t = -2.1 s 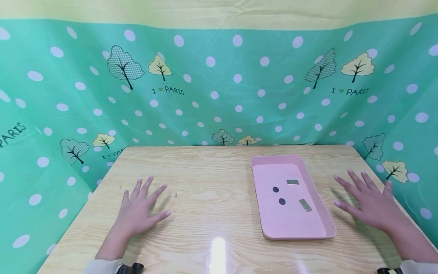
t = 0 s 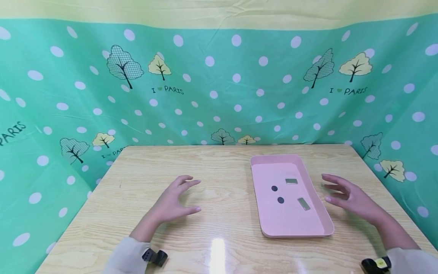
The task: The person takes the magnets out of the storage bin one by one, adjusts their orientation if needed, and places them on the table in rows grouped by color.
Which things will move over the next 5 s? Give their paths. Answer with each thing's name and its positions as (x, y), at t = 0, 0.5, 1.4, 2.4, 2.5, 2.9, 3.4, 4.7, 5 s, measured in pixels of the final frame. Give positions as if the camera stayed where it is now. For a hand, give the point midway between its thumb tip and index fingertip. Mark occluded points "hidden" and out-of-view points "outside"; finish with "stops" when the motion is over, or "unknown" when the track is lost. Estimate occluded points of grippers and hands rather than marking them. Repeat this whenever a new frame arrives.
left hand: (198, 196) (210, 196) (232, 192) (257, 187) (259, 187) (269, 185) (279, 188) (277, 192) (277, 192)
right hand: (324, 188) (321, 187) (315, 189) stops

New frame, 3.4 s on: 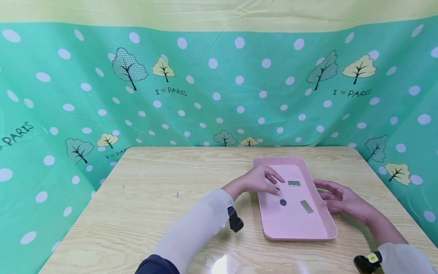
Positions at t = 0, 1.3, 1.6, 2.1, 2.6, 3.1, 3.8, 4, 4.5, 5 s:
dark round magnet: (278, 189) (278, 191) (279, 190) (279, 185) (274, 181) (262, 179) (238, 179) (230, 181) (218, 184) (212, 184)
left hand: (281, 189) (279, 194) (279, 194) (280, 189) (276, 184) (265, 181) (240, 181) (232, 183) (219, 188) (214, 188)

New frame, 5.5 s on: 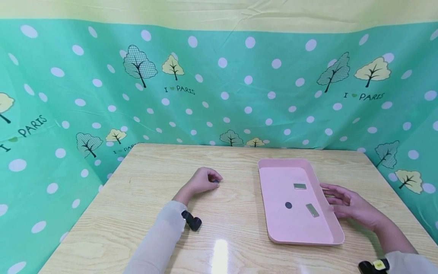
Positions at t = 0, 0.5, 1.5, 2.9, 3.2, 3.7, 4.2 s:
left hand: (218, 185) (217, 184) (226, 180) (267, 187) (276, 187) (291, 194) (296, 201)

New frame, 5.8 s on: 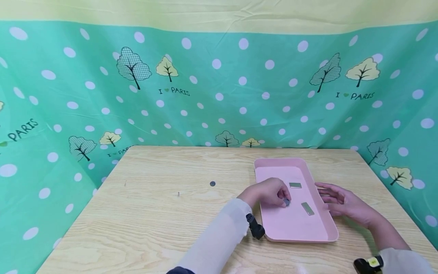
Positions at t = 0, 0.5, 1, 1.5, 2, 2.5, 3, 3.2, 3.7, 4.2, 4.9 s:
dark round magnet: (287, 202) (289, 198) (285, 193) (277, 186) (261, 184) (247, 187) (241, 187) (240, 186) (239, 186) (240, 185) hidden
left hand: (286, 206) (288, 200) (285, 195) (277, 189) (261, 187) (247, 189) (240, 189) (240, 188) (239, 187) (239, 187) (245, 181)

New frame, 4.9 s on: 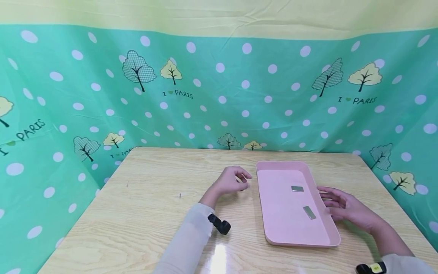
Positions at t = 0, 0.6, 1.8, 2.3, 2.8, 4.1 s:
left hand: (247, 183) (261, 186) (296, 195) (307, 202) (310, 208) (307, 219)

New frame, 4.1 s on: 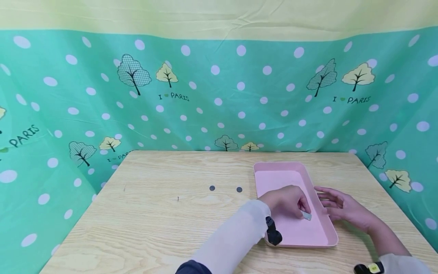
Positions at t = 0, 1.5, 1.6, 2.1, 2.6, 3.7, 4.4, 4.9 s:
silver rectangular magnet: (307, 215) (299, 205) (298, 203) (286, 199) (273, 196) (239, 200) (220, 202) (210, 204)
left hand: (305, 219) (298, 207) (296, 206) (284, 202) (271, 199) (237, 202) (217, 204) (207, 207)

